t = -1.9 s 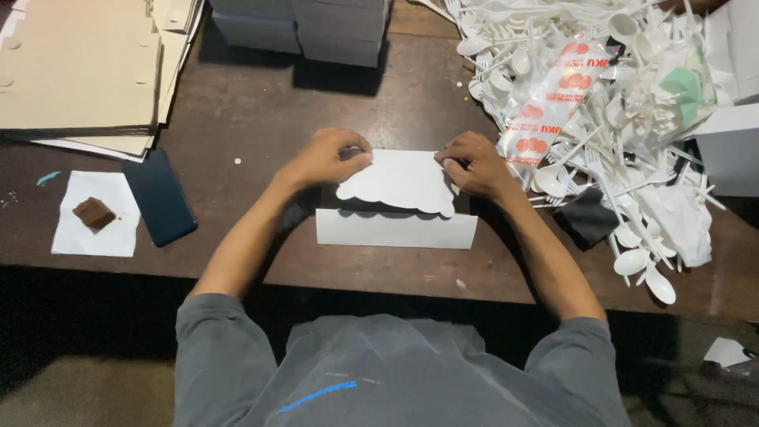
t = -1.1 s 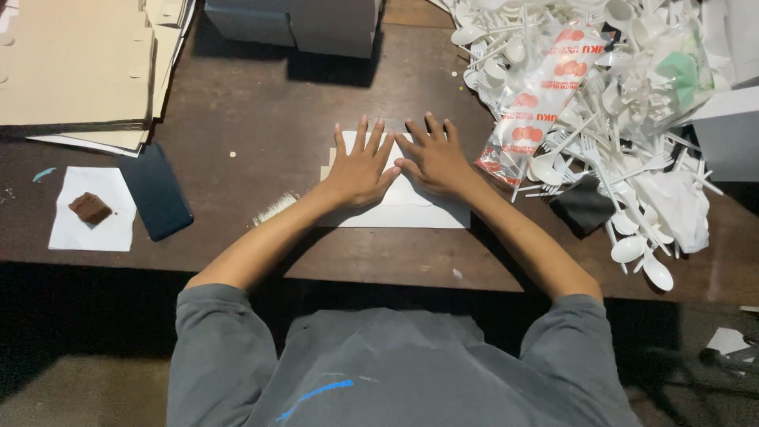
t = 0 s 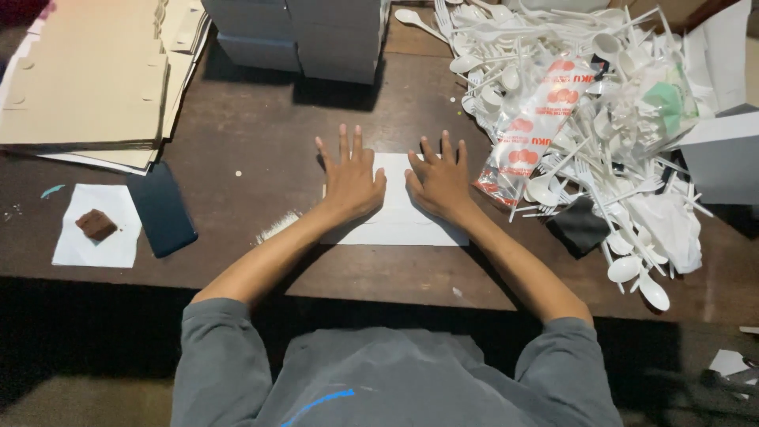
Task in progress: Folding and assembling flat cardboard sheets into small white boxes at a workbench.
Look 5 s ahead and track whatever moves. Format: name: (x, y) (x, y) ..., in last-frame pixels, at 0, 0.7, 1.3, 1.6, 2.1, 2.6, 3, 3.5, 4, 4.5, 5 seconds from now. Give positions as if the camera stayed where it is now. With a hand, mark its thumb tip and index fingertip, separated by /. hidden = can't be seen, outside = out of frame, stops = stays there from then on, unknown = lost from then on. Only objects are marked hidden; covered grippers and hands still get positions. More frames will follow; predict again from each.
white and tan cardboard box blank: (396, 198) (393, 200) (409, 171) (406, 163) (403, 156) (417, 144) (418, 146) (411, 146) (404, 140) (370, 163) (373, 154)
left hand: (382, 172)/(372, 158) (361, 172)/(362, 156) (403, 122)/(402, 120) (402, 116)/(398, 114) (394, 113)/(393, 109) (385, 105)/(383, 101) (385, 106)/(385, 105) (368, 107)/(369, 107) (344, 114)/(344, 79) (347, 87)/(364, 81) (324, 92)/(340, 62)
right hand: (407, 172)/(407, 157) (419, 166)/(419, 152) (425, 132)/(427, 120) (425, 117)/(431, 112) (439, 107)/(450, 108) (464, 89)/(474, 97) (442, 100)/(448, 81) (443, 103)/(450, 106) (480, 82)/(476, 93) (396, 146)/(397, 76) (451, 88)/(462, 61)

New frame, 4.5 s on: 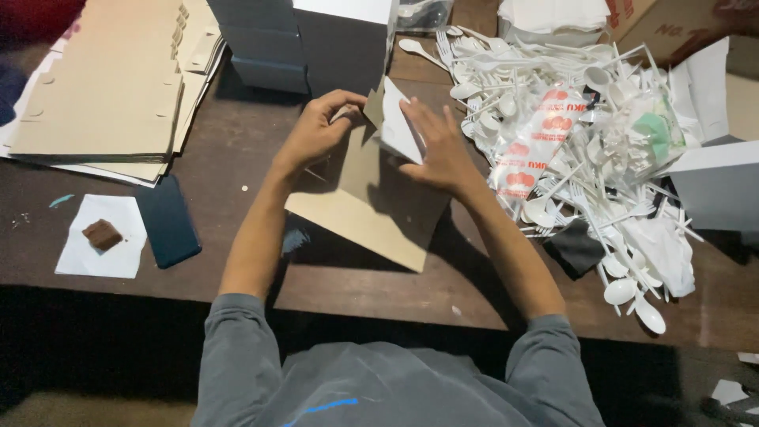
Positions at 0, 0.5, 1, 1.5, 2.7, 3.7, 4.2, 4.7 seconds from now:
white and tan cardboard box blank: (374, 184) (377, 175) (369, 178) (378, 204) (423, 202) (412, 229) (402, 179) (408, 163)
left hand: (354, 113)/(370, 107) (332, 116)/(348, 89) (335, 111)/(369, 102) (385, 142)/(397, 133) (405, 183)/(402, 157) (413, 181)/(410, 176) (410, 137)/(398, 136) (399, 118)/(404, 125)
right hand: (398, 168)/(401, 103) (452, 115)/(462, 92) (480, 147)/(479, 119) (422, 175)/(430, 134) (511, 111)/(526, 85) (426, 179)/(430, 166) (425, 136)/(431, 138) (437, 125)/(440, 128)

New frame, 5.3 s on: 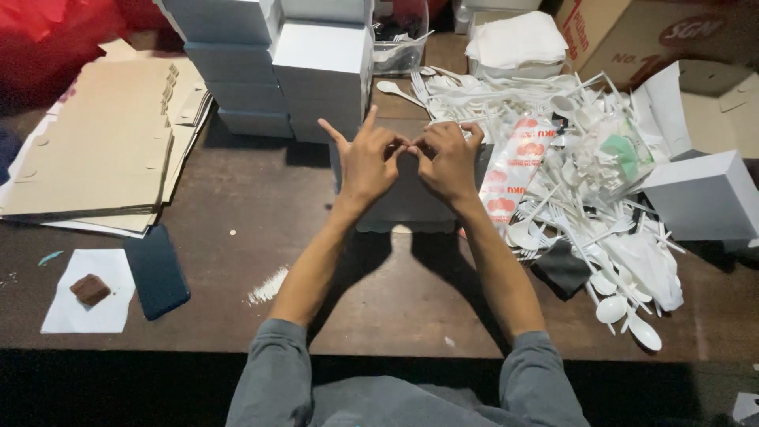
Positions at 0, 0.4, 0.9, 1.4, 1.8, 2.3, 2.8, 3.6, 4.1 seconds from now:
white and tan cardboard box blank: (407, 187) (401, 187) (400, 197) (406, 185) (403, 182) (393, 137) (397, 141) (385, 158) (397, 162)
left hand: (403, 148)/(404, 146) (384, 146)/(385, 145) (408, 148)/(402, 151) (387, 142)/(382, 141) (391, 142)/(386, 141) (349, 149)/(340, 107) (358, 159)/(358, 122) (361, 144)/(373, 131) (410, 139)/(403, 138)
right hand: (412, 149)/(414, 148) (428, 147)/(436, 147) (419, 151)/(429, 152) (447, 145)/(443, 144) (422, 142)/(426, 144) (449, 121)/(455, 129) (454, 123)/(459, 128) (440, 133)/(445, 131) (434, 137)/(436, 141)

